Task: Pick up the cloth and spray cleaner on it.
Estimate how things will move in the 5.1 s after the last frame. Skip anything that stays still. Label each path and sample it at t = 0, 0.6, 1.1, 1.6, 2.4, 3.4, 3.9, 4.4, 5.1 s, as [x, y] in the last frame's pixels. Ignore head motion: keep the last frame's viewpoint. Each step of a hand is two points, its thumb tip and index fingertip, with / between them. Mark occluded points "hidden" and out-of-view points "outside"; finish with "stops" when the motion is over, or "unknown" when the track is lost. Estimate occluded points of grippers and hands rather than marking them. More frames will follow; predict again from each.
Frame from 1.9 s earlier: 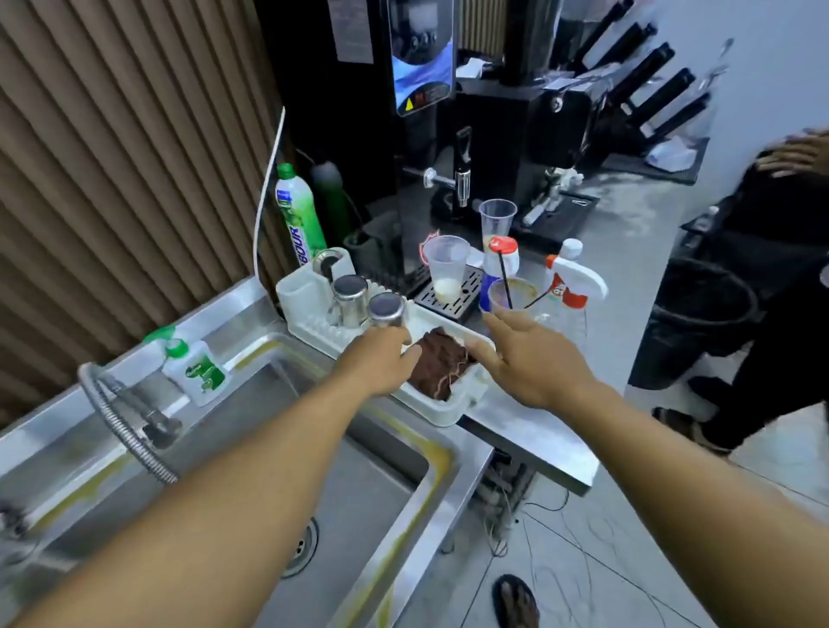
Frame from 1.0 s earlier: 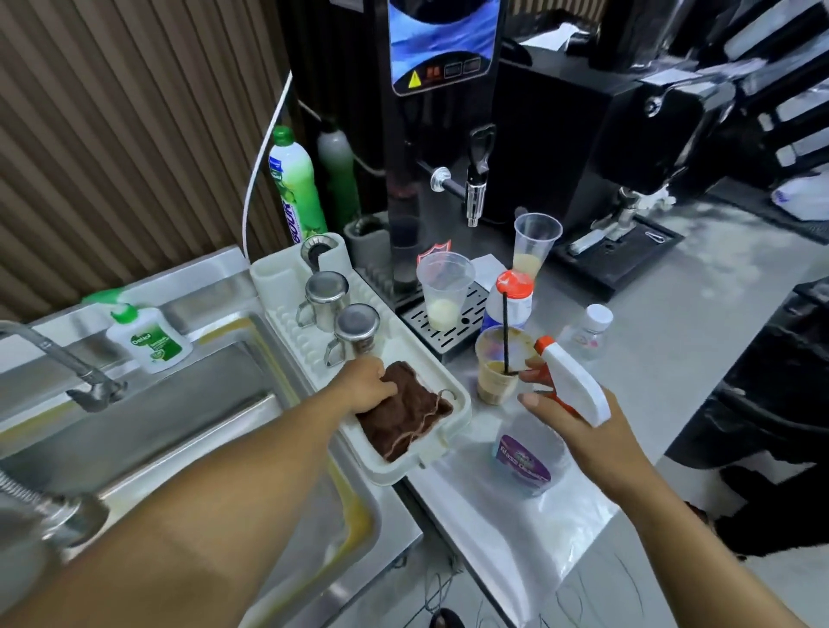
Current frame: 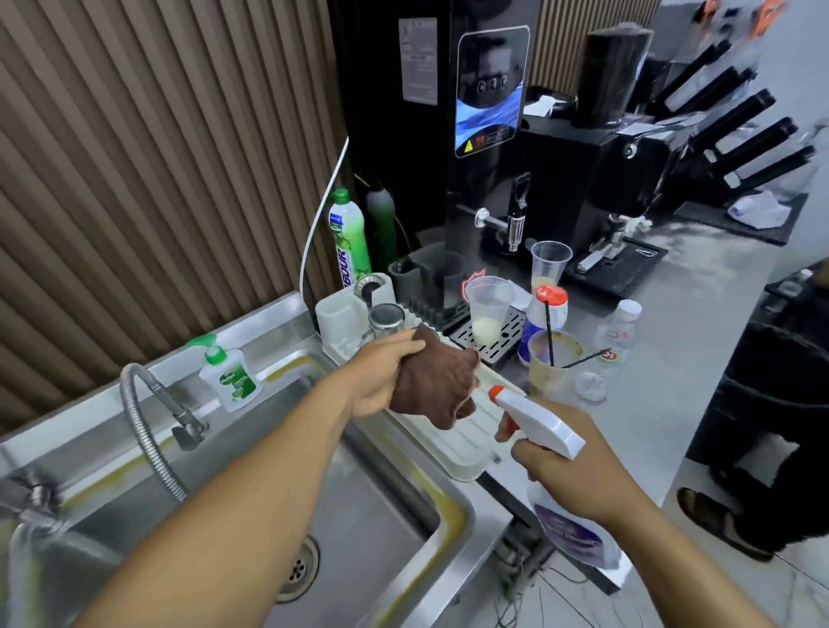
brown cloth: [435, 378] [419, 374] [430, 340] [429, 315] [415, 319] [402, 302] [407, 303] [417, 304] [460, 312]
clear spray bottle with white trigger head: [561, 489] [563, 470] [580, 430] [575, 415] [555, 428] [531, 443] [533, 410] [529, 403] [573, 424]
left hand: [421, 347]/[437, 342] [405, 336]/[425, 336] [418, 304]/[421, 299] [415, 307]/[426, 289] [382, 288]/[416, 291] [365, 271]/[400, 273] [371, 271]/[406, 272] [381, 271]/[414, 274] [431, 279]/[463, 283]
right hand: [521, 451]/[499, 431] [510, 428]/[517, 433] [540, 386]/[529, 384] [540, 370]/[541, 372] [515, 376]/[523, 380] [493, 403]/[499, 409] [509, 361]/[515, 365] [508, 351]/[513, 353] [559, 375]/[568, 383]

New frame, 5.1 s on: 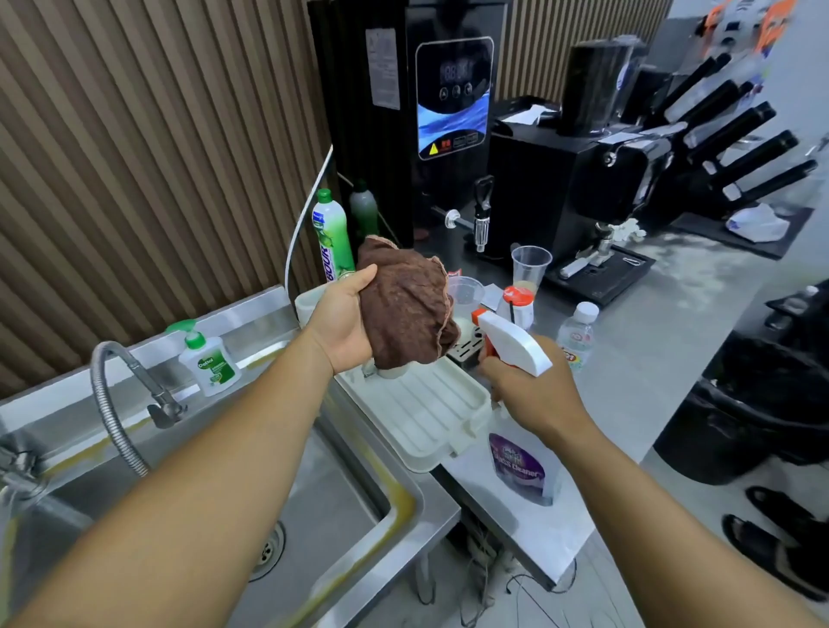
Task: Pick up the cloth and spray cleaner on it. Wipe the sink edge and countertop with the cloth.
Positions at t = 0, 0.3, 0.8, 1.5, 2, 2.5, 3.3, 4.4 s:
brown cloth: [405, 304] [428, 306] [413, 342] [417, 387] [287, 467] outside [45, 507] outside
clear spray bottle with white trigger head: [521, 421] [540, 416] [545, 413] [543, 422] [543, 422] [543, 422] hidden hidden
left hand: [377, 272]/[412, 277] [404, 278]/[436, 285] [390, 315]/[421, 316] [387, 360]/[417, 358] [271, 414]/[304, 412] outside outside/[51, 472] outside/[2, 427]
right hand: [487, 366]/[494, 373] [532, 379]/[536, 366] [540, 373]/[547, 361] [540, 414]/[571, 394] [303, 413]/[312, 401] outside [121, 410]/[166, 397] [168, 373]/[179, 371]

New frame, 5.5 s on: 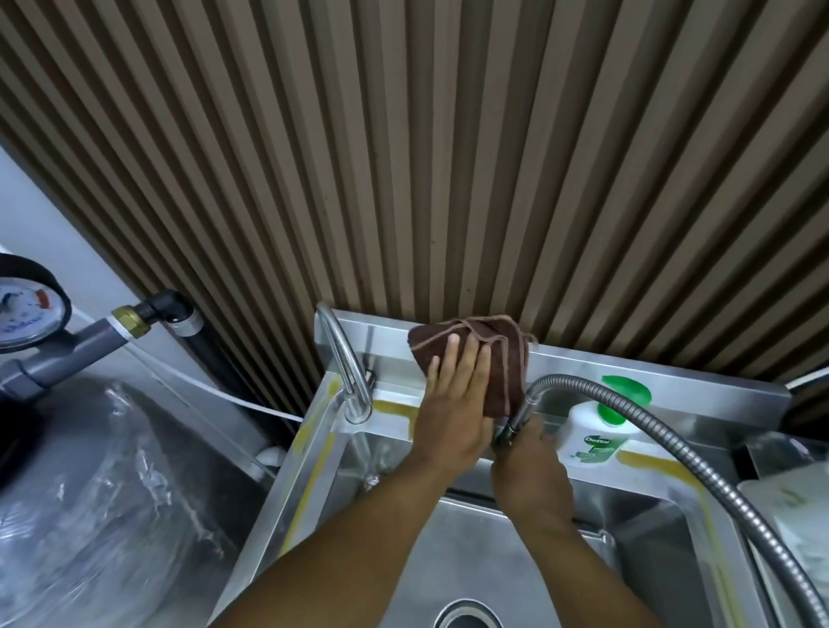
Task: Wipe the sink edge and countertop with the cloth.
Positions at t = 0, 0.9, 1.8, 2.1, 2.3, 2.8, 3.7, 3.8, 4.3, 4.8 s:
brown cloth: [477, 359] [353, 323] [396, 346] [417, 371] [386, 367] [460, 396] [421, 426] [428, 421] [430, 426] [408, 422]
left hand: [482, 410]/[482, 348] [376, 333]/[332, 314] [419, 378]/[379, 344] [440, 384]/[429, 372] [405, 361]/[408, 359] [434, 360]/[453, 355] [429, 461]/[424, 409] [443, 463]/[446, 407] [454, 449]/[445, 422] [446, 452]/[408, 406]

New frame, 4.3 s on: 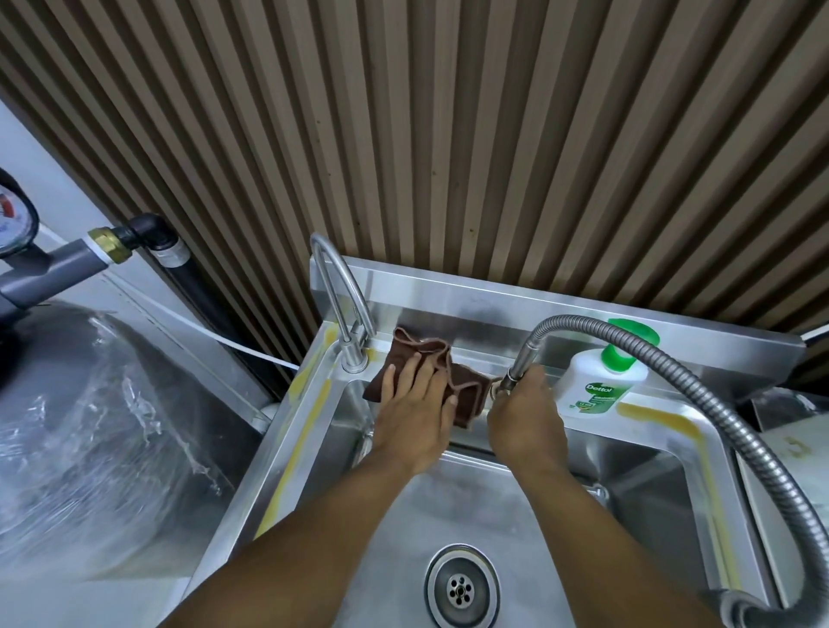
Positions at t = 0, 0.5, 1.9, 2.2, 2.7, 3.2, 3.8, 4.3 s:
brown cloth: [427, 375] [405, 371] [401, 363] [461, 370] [401, 363] [421, 367] [430, 372] [399, 363]
left hand: [451, 397]/[443, 372] [443, 400]/[405, 356] [378, 403]/[391, 346] [476, 427]/[483, 391] [423, 383]/[405, 335] [413, 394]/[439, 339] [426, 402]/[442, 351] [413, 394]/[410, 331]

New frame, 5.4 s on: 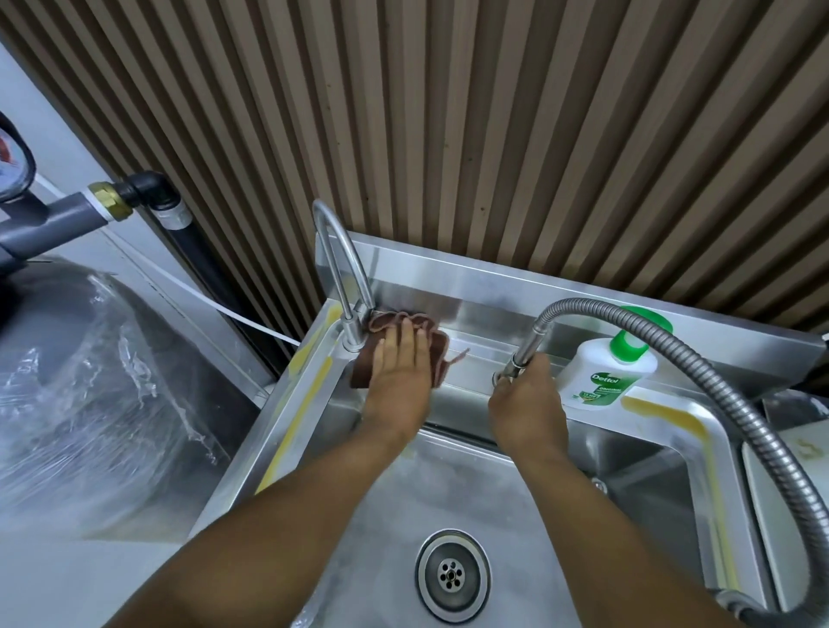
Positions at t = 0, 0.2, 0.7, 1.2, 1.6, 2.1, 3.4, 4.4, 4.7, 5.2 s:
brown cloth: [402, 347] [456, 359] [453, 366] [393, 389] [428, 398] [435, 394] [370, 379] [454, 410] [368, 386] [336, 308]
left hand: [404, 379]/[418, 322] [455, 401]/[492, 359] [464, 400]/[485, 367] [403, 376]/[396, 368] [423, 388]/[414, 371] [412, 385]/[403, 364] [386, 391]/[379, 367] [442, 409]/[435, 388] [368, 400]/[371, 369] [350, 328]/[332, 294]
right hand: [509, 376]/[516, 372] [511, 375]/[519, 371] [508, 377]/[514, 370] [506, 375]/[517, 366] [506, 375]/[518, 369] [504, 374]/[516, 371] [504, 373]/[514, 367] [505, 374]/[517, 369] [500, 373]/[514, 367] [389, 397]/[429, 347]

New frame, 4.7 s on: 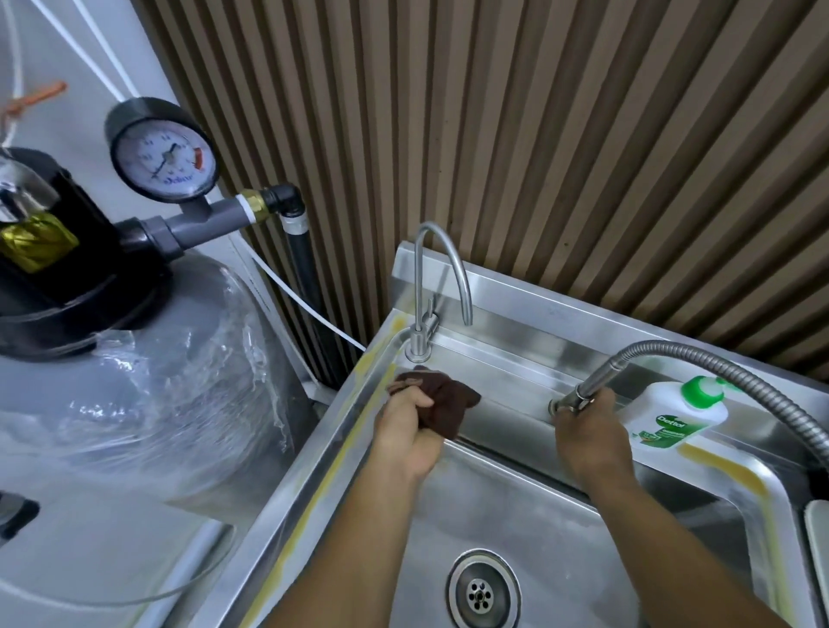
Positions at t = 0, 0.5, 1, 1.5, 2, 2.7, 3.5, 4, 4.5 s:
brown cloth: [438, 398] [403, 318] [391, 361] [393, 357] [398, 356] [403, 365] [401, 368] [398, 371] [390, 386]
left hand: [436, 411]/[442, 382] [414, 339]/[398, 305] [416, 409]/[394, 340] [424, 400]/[400, 344] [390, 365]/[400, 334] [414, 363]/[405, 310] [414, 384]/[395, 342] [432, 427]/[387, 341] [418, 422]/[394, 360]
right hand: [562, 402]/[578, 398] [454, 410]/[496, 368] [422, 423]/[467, 351] [426, 433]/[468, 352] [429, 434]/[468, 353] [430, 433]/[467, 353] [439, 434]/[468, 356] stops

